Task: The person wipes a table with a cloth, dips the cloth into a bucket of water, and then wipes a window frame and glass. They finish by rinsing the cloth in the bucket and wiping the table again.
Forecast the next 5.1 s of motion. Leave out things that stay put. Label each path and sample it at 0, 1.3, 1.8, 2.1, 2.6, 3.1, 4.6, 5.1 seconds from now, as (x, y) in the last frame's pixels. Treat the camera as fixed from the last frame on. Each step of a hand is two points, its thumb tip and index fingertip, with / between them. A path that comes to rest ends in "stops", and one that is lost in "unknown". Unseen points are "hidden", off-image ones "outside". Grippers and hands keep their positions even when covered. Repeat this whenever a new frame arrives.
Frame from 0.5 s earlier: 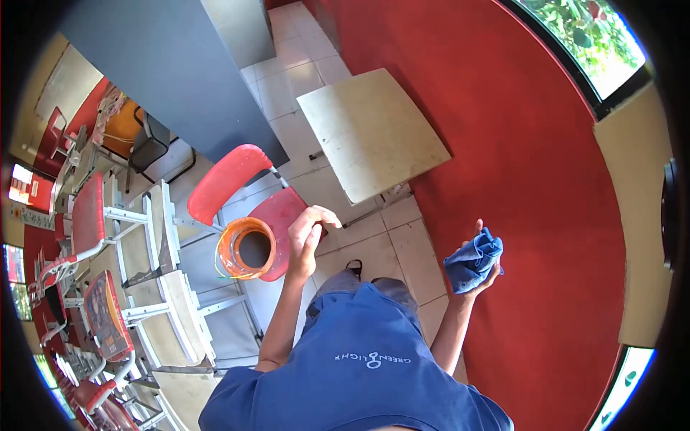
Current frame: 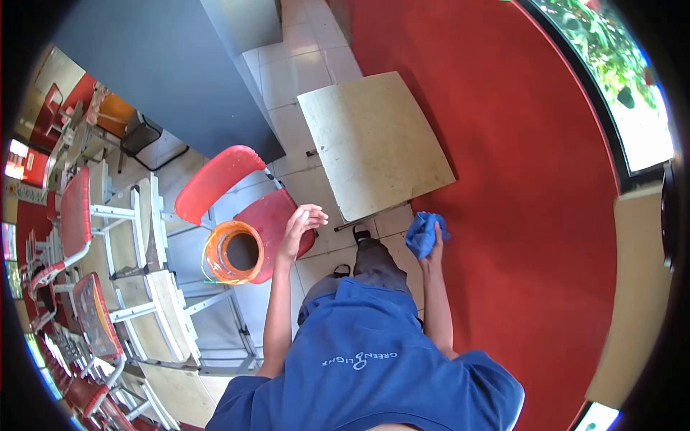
blue cloth: (425, 234) (406, 177) (395, 150) (390, 138) (375, 128) (372, 124) (351, 77) (348, 78)
light wooden table: (375, 143) (359, 132) (363, 115) (364, 118) (359, 114) (357, 112) (339, 56) (337, 62)
left hand: (307, 214)/(319, 213) (337, 185)/(335, 187) (332, 156)/(328, 160) (330, 145)/(324, 148) (321, 136)/(313, 141) (319, 130)/(311, 136) (303, 84)/(296, 90) (302, 85)/(293, 91)
right hand: (438, 224)/(427, 214) (406, 169)/(411, 170) (395, 142)/(405, 145) (388, 132)/(396, 134) (372, 126)/(376, 119) (370, 121)/(372, 114) (350, 77)/(353, 70) (345, 78)/(348, 73)

